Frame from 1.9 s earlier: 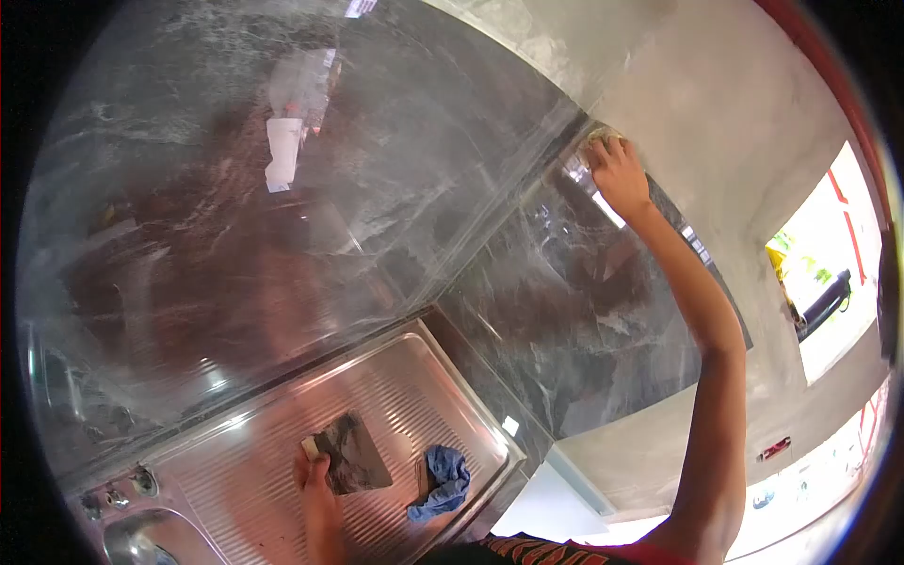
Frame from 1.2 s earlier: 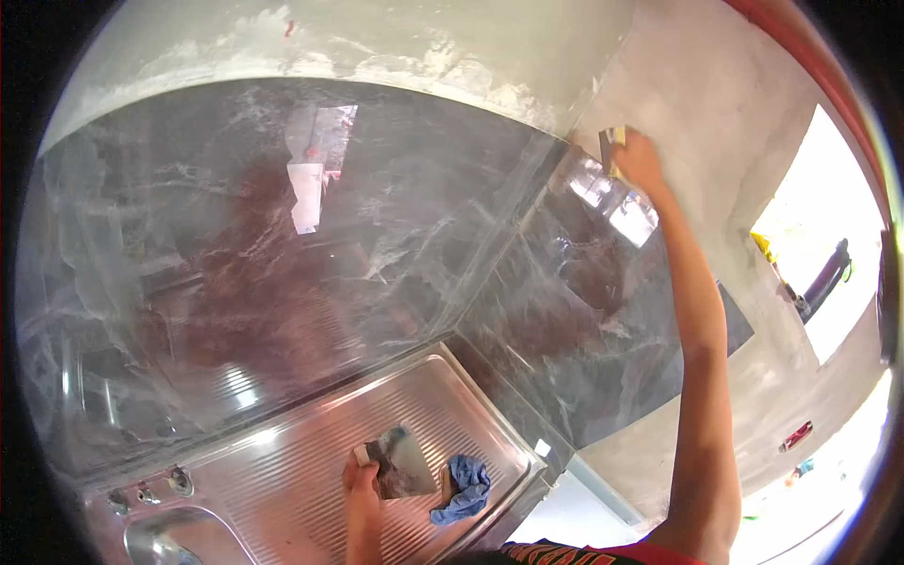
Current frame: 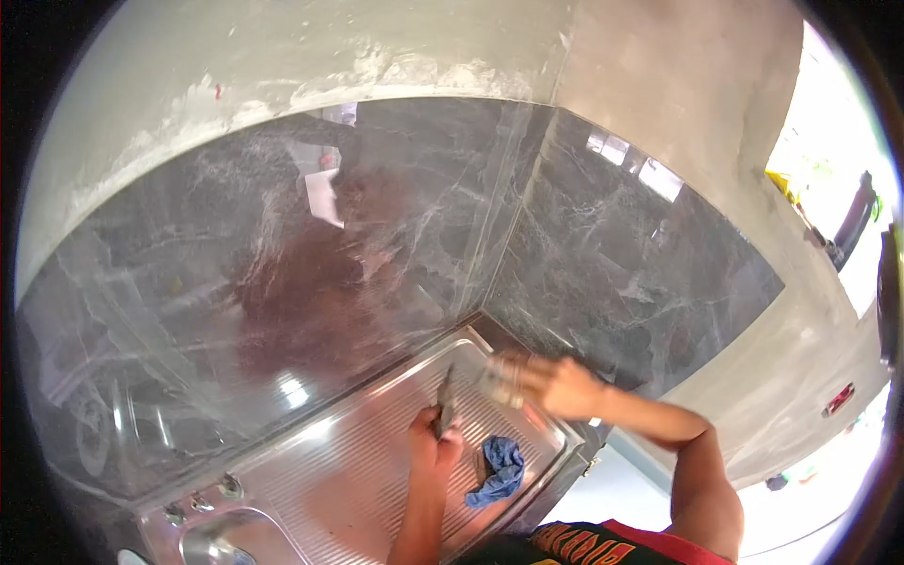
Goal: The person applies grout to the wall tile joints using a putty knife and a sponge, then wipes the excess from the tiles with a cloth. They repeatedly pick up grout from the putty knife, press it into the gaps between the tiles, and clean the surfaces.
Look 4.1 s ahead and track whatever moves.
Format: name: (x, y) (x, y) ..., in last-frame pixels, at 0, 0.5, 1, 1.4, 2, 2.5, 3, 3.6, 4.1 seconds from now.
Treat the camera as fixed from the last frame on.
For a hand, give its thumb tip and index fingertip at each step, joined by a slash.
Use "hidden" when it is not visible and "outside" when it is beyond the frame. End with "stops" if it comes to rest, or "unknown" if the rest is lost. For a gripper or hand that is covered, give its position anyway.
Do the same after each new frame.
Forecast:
metal putty knife with pale handle: (445, 403) (389, 446) (385, 445) (390, 444) (397, 459) (427, 458) (443, 429) (402, 423) (389, 428)
yellow-handled grout scraper: (504, 380) (576, 120) (564, 123) (556, 146) (486, 290) (466, 454) (515, 428) (570, 167) (566, 128)
left hand: (425, 410)/(435, 400) (375, 445)/(379, 430) (371, 450)/(377, 439) (375, 447)/(382, 434) (383, 461)/(387, 443) (410, 462)/(415, 458) (419, 425)/(421, 408) (378, 421)/(376, 405) (364, 430)/(362, 416)
right hand: (533, 385)/(498, 374) (571, 136)/(568, 113) (561, 141)/(557, 119) (551, 160)/(549, 140) (489, 306)/(482, 294) (489, 465)/(468, 451) (537, 439)/(519, 432) (581, 189)/(564, 172) (570, 156)/(567, 148)

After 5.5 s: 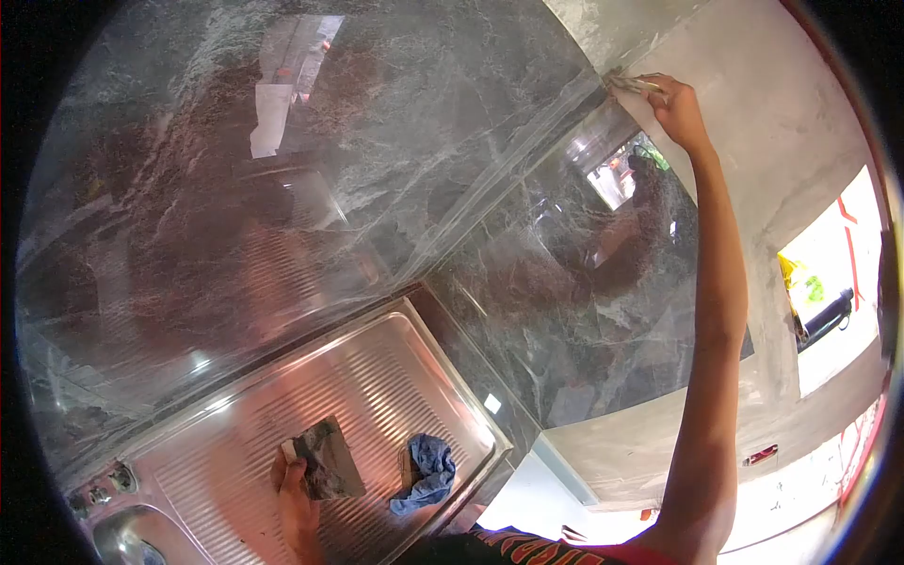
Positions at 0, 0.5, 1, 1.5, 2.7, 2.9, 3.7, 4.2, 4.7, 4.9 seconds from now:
metal putty knife with pale handle: (326, 459) (325, 463) (395, 423) (406, 409) (311, 445) (325, 437) (339, 394) (338, 420) (361, 428) (339, 439)
yellow-handled grout scraper: (631, 85) (656, 116) (446, 433) (463, 413) (515, 212) (483, 274) (491, 264) (506, 219) (539, 190) (548, 189)
left hand: (300, 465)/(292, 439) (298, 469)/(293, 443) (368, 428)/(377, 411) (376, 406)/(360, 381) (280, 451)/(275, 427) (300, 442)/(298, 415) (312, 399)/(299, 384) (313, 424)/(311, 407) (335, 432)/(337, 414) (316, 444)/(317, 429)
right hand: (653, 94)/(641, 78) (668, 123)/(658, 109) (474, 437)/(449, 433) (492, 427)/(468, 422) (512, 236)/(510, 230) (497, 287)/(483, 282) (509, 285)/(491, 271) (506, 256)/(509, 249) (539, 221)/(538, 211) (548, 218)/(550, 207)

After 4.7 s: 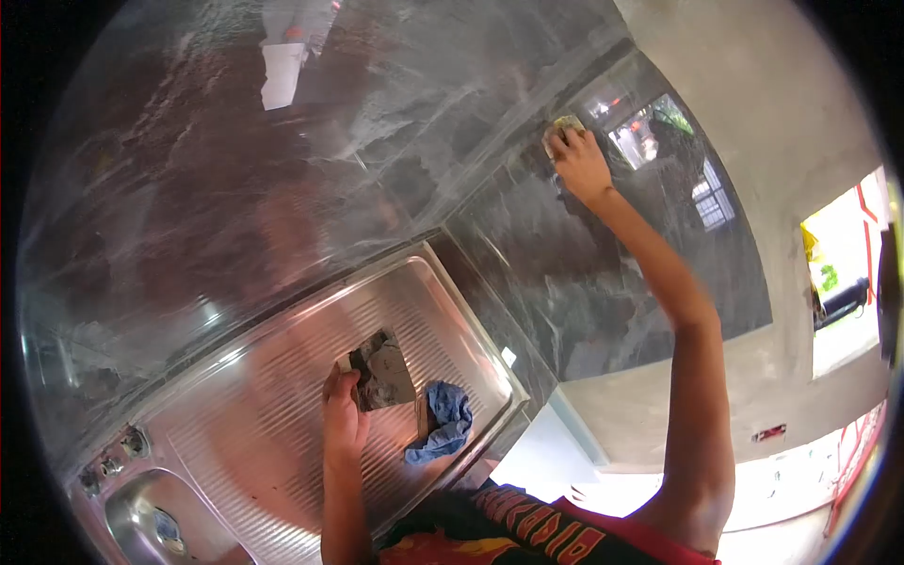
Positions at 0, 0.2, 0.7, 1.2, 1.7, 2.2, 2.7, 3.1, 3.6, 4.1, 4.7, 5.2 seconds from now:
metal putty knife with pale handle: (379, 371) (356, 384) (355, 379) (352, 387) (378, 362) (461, 340) (348, 312) (330, 334) (320, 341) (346, 337) (404, 339) (492, 370)
yellow-handled grout scraper: (564, 134) (573, 133) (596, 113) (619, 91) (568, 179) (566, 329) (583, 209) (622, 89) (642, 75) (647, 70) (537, 319) (521, 349)
left hand: (352, 376)/(354, 358) (331, 390)/(333, 374) (329, 382)/(331, 360) (329, 395)/(329, 375) (352, 369)/(356, 344) (428, 334)/(427, 304) (335, 322)/(329, 297) (296, 341)/(289, 311) (285, 346)/(282, 317) (310, 350)/(305, 323) (370, 349)/(363, 322) (468, 390)/(484, 362)
right hand: (563, 165)/(562, 155) (573, 162)/(575, 151) (596, 138)/(596, 132) (616, 117)/(614, 108) (598, 212)/(569, 184) (592, 350)/(569, 339) (605, 235)/(588, 210) (625, 114)/(621, 102) (640, 97)/(638, 84) (645, 105)/(645, 99) (529, 344)/(520, 328) (538, 355)/(521, 336)

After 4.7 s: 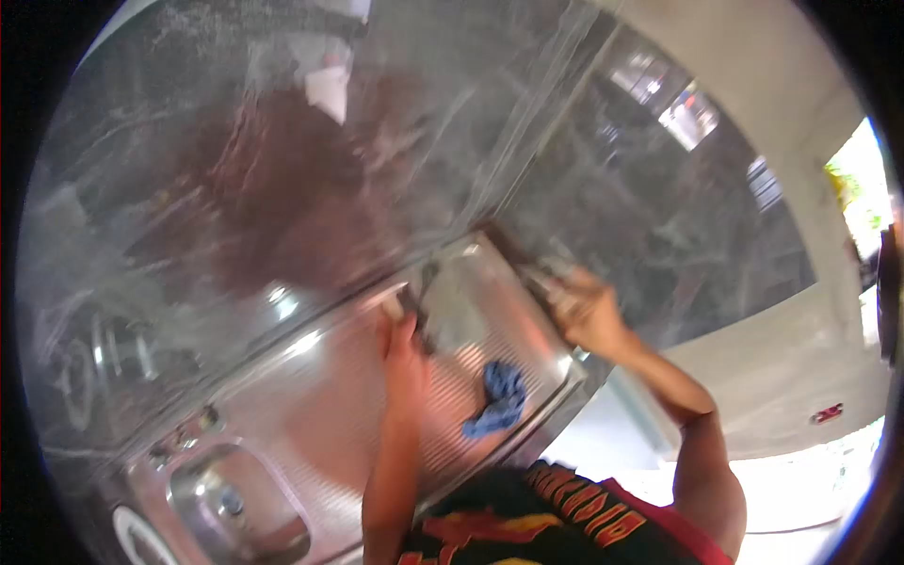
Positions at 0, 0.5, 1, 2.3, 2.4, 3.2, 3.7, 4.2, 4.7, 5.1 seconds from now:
metal putty knife with pale handle: (439, 308) (505, 326) (421, 324) (380, 339) (382, 339) (390, 350) (468, 308) (369, 349) (372, 357) (374, 357)
yellow-handled grout scraper: (554, 285) (541, 312) (617, 166) (623, 57) (613, 66) (594, 97) (495, 305) (643, 26) (587, 101) (496, 216)
left hand: (411, 316)/(406, 296) (486, 344)/(495, 317) (414, 345)/(409, 338) (364, 355)/(364, 347) (365, 355)/(364, 347) (371, 365)/(367, 355) (451, 321)/(456, 312) (349, 351)/(355, 340) (353, 360)/(362, 352) (355, 359)/(363, 343)
right hand: (550, 308)/(539, 293) (556, 317)/(541, 301) (630, 185)/(626, 162) (626, 83)/(623, 72) (620, 86)/(616, 75) (595, 120)/(590, 107) (530, 302)/(500, 296) (648, 43)/(645, 26) (580, 119)/(583, 104) (495, 234)/(494, 216)

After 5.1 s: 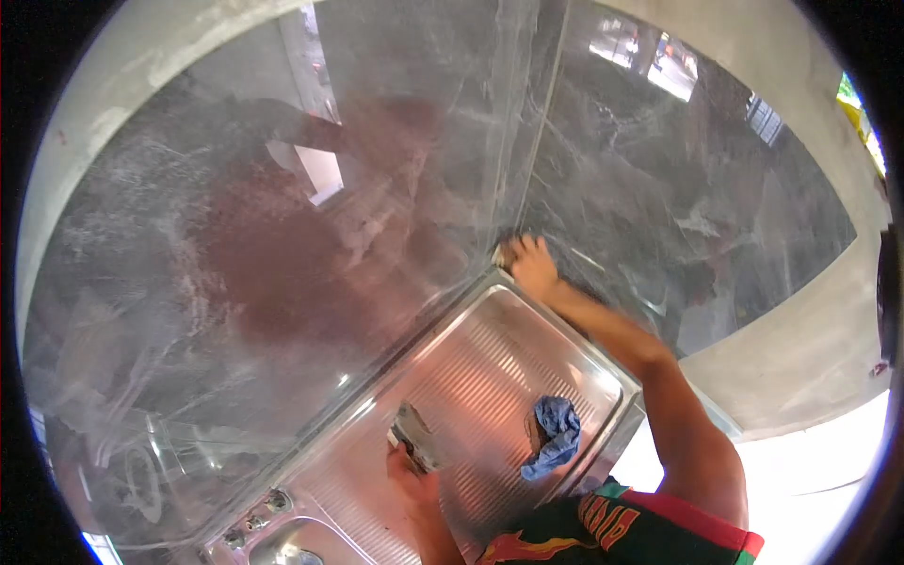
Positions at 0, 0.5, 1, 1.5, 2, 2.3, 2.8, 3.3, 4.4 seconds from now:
metal putty knife with pale handle: (414, 438) (467, 439) (458, 434) (510, 454) (474, 439) (476, 420) (440, 429) stops
yellow-handled grout scraper: (508, 251) (509, 438) (566, 401) (549, 423) (548, 398) (527, 403) (546, 200) (547, 197) (556, 154)
left hand: (396, 444)/(400, 426) (450, 441)/(456, 433) (449, 463)/(436, 446) (505, 467)/(506, 454) (456, 447)/(455, 431) (451, 420)/(450, 402) (416, 433)/(415, 416) (424, 432)/(419, 418) (417, 434)/(415, 415)
right hand: (512, 270)/(506, 252) (527, 440)/(507, 436) (574, 411)/(560, 393) (560, 430)/(545, 414) (574, 407)/(548, 402) (556, 410)/(526, 410) (557, 220)/(539, 207) (556, 216)/(553, 210) (569, 176)/(565, 167)

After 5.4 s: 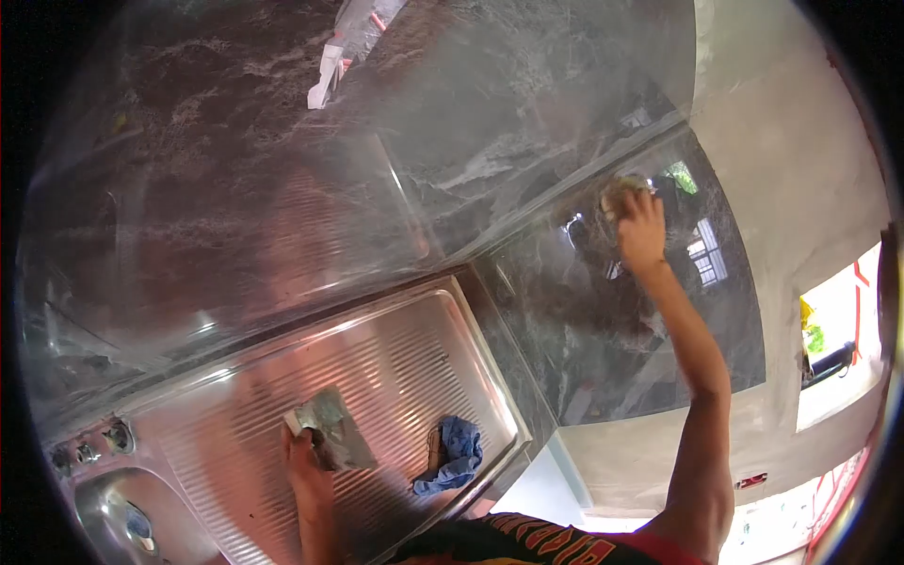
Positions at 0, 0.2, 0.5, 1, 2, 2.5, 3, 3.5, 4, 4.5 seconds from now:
metal putty knife with pale handle: (331, 431) (343, 425) (335, 429) (336, 421) (415, 428) (414, 425) (458, 461) (396, 430) (379, 431) (381, 430)
yellow-handled grout scraper: (623, 198) (632, 186) (637, 199) (619, 185) (479, 428) (480, 429) (459, 510) (403, 475) (389, 473) (391, 474)
left hand: (309, 435)/(303, 408) (316, 429)/(311, 403) (310, 435)/(305, 408) (312, 427)/(308, 399) (395, 428)/(406, 424) (402, 446)/(392, 430) (444, 456)/(440, 441) (384, 429)/(373, 411) stops
right hand: (620, 220)/(617, 208) (626, 210)/(622, 188) (634, 219)/(629, 198) (609, 201)/(615, 189) (489, 447)/(479, 436) (484, 456)/(476, 443) (521, 429)/(523, 417) (483, 404)/(485, 389) (476, 262)/(475, 264) (522, 229)/(522, 228)

